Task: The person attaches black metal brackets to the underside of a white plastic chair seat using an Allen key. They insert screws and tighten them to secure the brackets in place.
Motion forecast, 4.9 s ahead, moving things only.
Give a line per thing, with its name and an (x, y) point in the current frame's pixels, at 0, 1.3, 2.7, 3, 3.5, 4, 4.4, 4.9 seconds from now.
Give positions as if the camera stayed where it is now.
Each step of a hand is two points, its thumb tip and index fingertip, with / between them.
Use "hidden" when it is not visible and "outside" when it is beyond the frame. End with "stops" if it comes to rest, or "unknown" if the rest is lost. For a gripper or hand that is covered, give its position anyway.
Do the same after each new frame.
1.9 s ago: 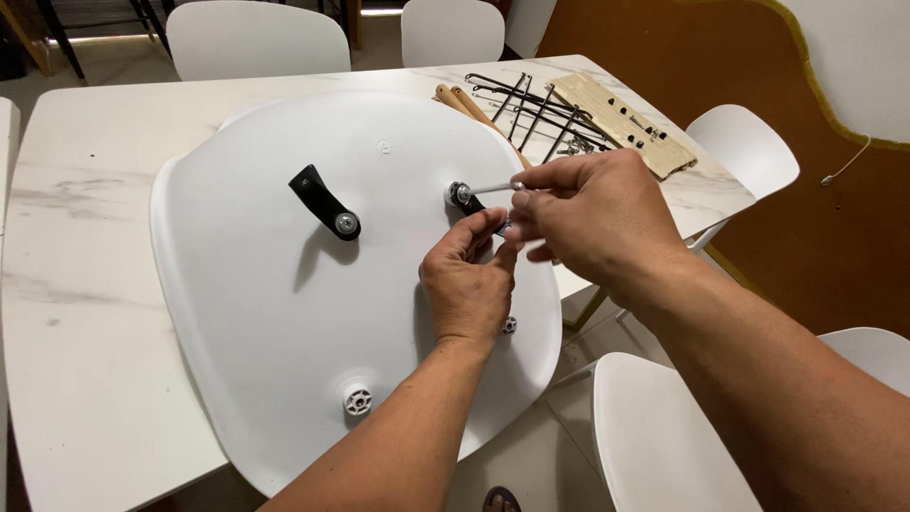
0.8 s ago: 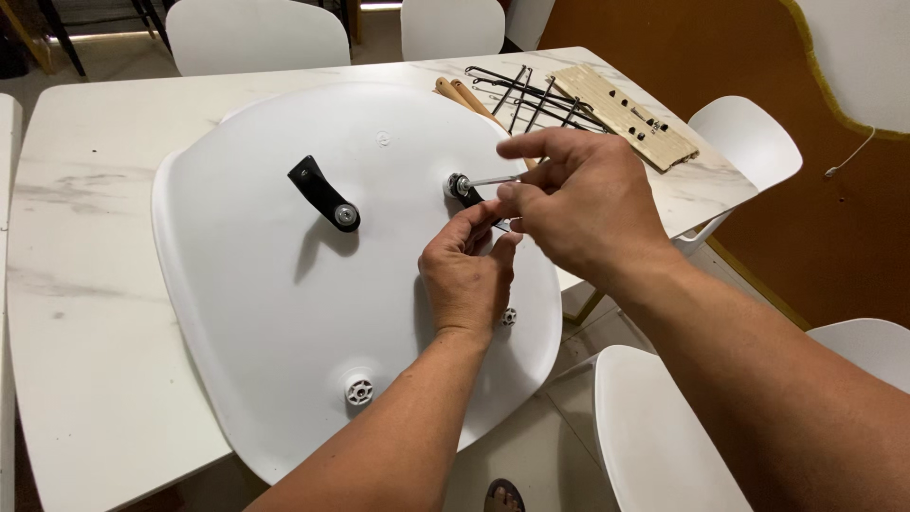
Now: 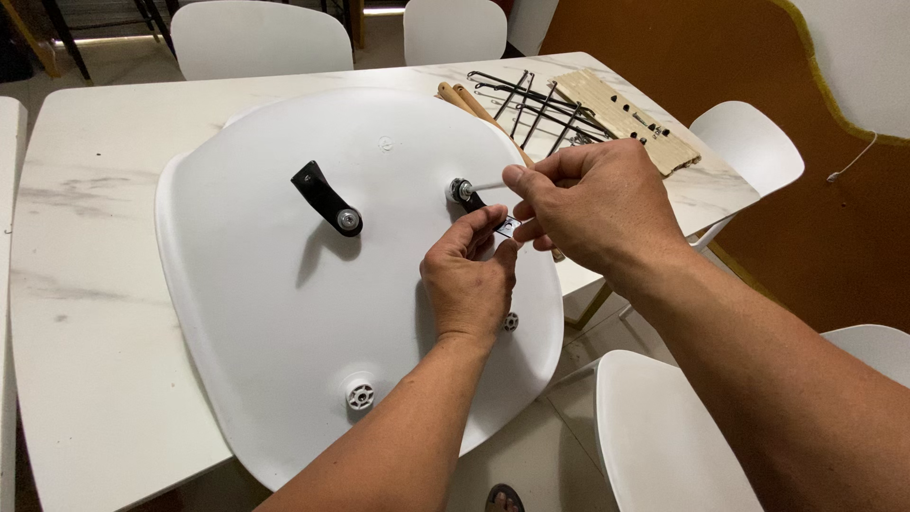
silver Allen key: (492, 185) (495, 187) (493, 181) (487, 185) (477, 193) (493, 213) (505, 228) (520, 246)
black metal bracket with screw: (473, 203) (473, 206) (482, 208) (483, 212) (495, 230) (468, 239) (486, 238) (476, 233)
left hand: (516, 239)/(502, 211) (517, 239)/(504, 212) (517, 241)/(506, 211) (515, 245)/(506, 217) (494, 233)/(496, 221) (449, 226)/(446, 219) (481, 225)/(476, 231) (468, 218)/(477, 230)
right hand: (516, 175)/(517, 194) (516, 194)/(518, 192) (485, 198)/(479, 180) (463, 205)/(466, 183) (470, 206)/(473, 197) (458, 209)/(461, 200) (468, 210)/(479, 200) (527, 231)/(524, 241)

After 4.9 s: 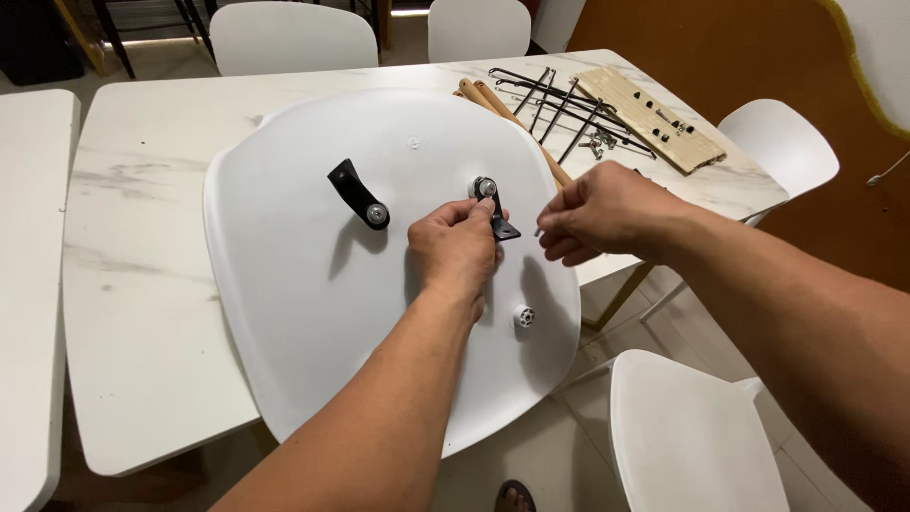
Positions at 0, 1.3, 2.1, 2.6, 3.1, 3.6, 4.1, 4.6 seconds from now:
silver Allen key: (540, 230) (502, 182) (506, 189) (505, 187) (504, 188) (503, 191) (501, 174) (505, 186)
right hand: (548, 215)/(545, 226) (525, 166)/(500, 175) (509, 205)/(522, 210) (505, 205)/(522, 213) (505, 202)/(512, 211) (503, 200)/(509, 198) (522, 149)/(494, 165) (521, 193)/(518, 197)

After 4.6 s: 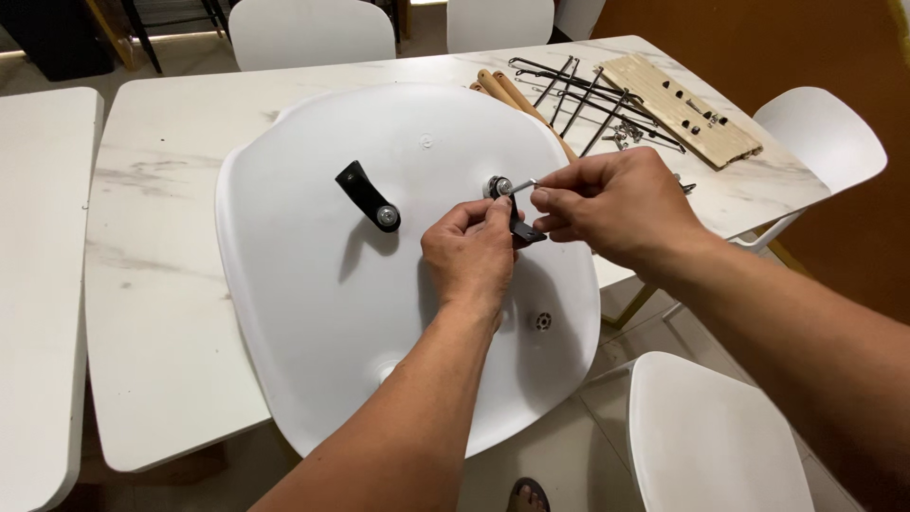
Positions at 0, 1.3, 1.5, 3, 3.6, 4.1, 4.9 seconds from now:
silver Allen key: (523, 185) (516, 180) (522, 185) (523, 191) (539, 225) (520, 188) (524, 183)
right hand: (539, 192)/(537, 196) (542, 153)/(512, 173) (550, 150)/(524, 172) (529, 204)/(531, 204) (529, 199)/(530, 204) (541, 192)/(529, 186) (558, 142)/(548, 151)

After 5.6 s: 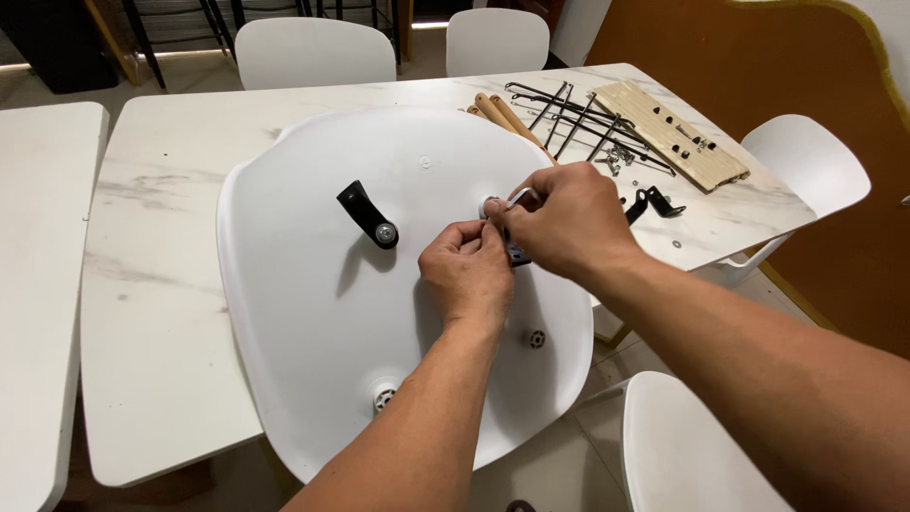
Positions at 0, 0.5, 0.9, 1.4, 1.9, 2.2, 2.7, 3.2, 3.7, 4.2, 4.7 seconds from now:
silver Allen key: (518, 196) (511, 198) (506, 201) (506, 208) (530, 208) (518, 208) (513, 205) (510, 217) (521, 216) (531, 216) (532, 208)
right hand: (489, 211)/(511, 222) (497, 210)/(518, 224) (501, 209)/(516, 226) (511, 205)/(505, 209) (536, 204)/(530, 223) (530, 216)/(525, 214) (525, 215)/(517, 212) (516, 230)/(513, 227) (525, 207)/(505, 214) (515, 226)/(521, 213) (506, 213)/(510, 211)

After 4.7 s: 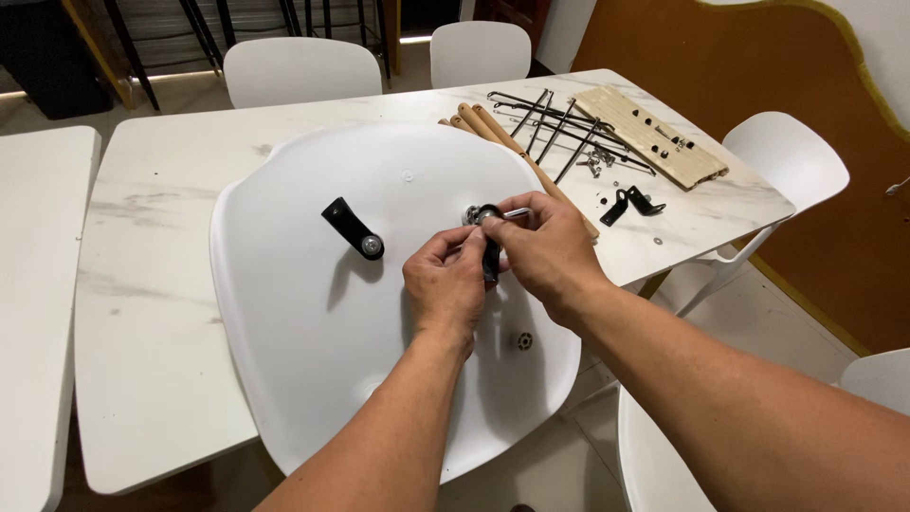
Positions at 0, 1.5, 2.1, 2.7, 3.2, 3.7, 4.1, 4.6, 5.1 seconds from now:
silver Allen key: (515, 213) (673, 231) (648, 221) (664, 203) (512, 223) (459, 216) (444, 250) (365, 302) (351, 316)
black metal bracket with screw: (491, 249) (644, 252) (625, 248) stops
black metal bracket with screw: (351, 228) (351, 228) (351, 228) (351, 228) (351, 228) (351, 228) (276, 325) (269, 302) (299, 297)
left hand: (482, 231)/(487, 232) (451, 221)/(470, 237) (432, 217)/(449, 240) (420, 228)/(439, 249) (430, 227)/(447, 249) (372, 261)/(383, 287) (298, 300)/(300, 316) (293, 292)/(301, 291) (321, 314)/(330, 287)
right hand: (490, 219)/(494, 217) (648, 242)/(656, 246) (640, 233)/(641, 234) (648, 216)/(654, 218) (528, 226)/(500, 239) (473, 223)/(452, 247) (453, 250)/(433, 274) (365, 309)/(373, 316) (344, 325)/(357, 340)

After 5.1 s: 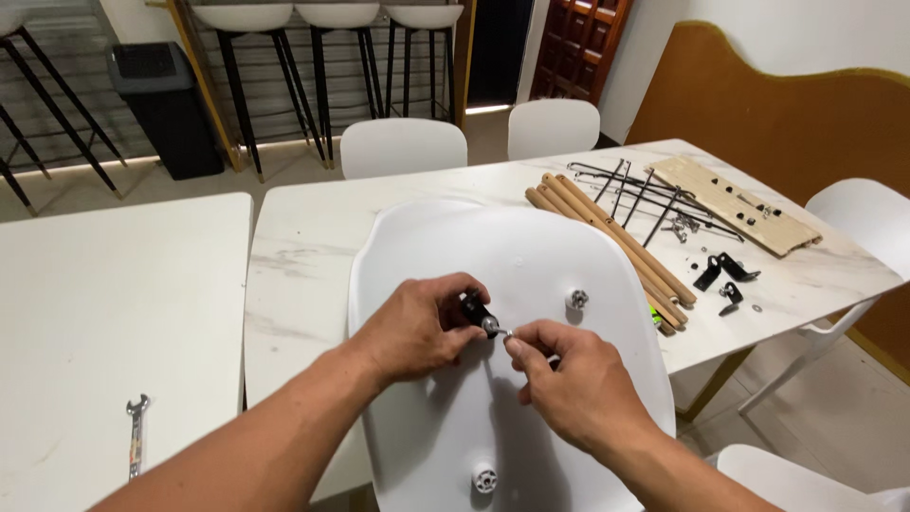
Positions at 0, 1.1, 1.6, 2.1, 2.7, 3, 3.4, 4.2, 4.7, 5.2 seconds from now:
silver Allen key: (505, 334) (502, 334) (499, 331) (503, 328) (500, 320) (541, 309) (510, 316) (475, 276) stops
white plastic chair seat: (509, 367) (509, 367) (509, 367) (513, 358) (520, 359) (520, 355) (524, 354) (525, 351) (523, 356) (524, 358)
left hand: (479, 332)/(483, 310) (485, 334)/(485, 311) (484, 333)/(485, 301) (481, 329)/(481, 300) (474, 313)/(490, 297) (472, 306)/(489, 298) (474, 310)/(487, 299) (477, 310)/(479, 317) stops
right hand: (503, 340)/(507, 357) (509, 337)/(525, 354) (504, 332)/(513, 344) (521, 320)/(511, 345) (506, 319)/(493, 322) (502, 299)/(497, 358) (511, 307)/(516, 326) (495, 299)/(500, 295) (482, 293)/(486, 294) (481, 277)/(486, 290)

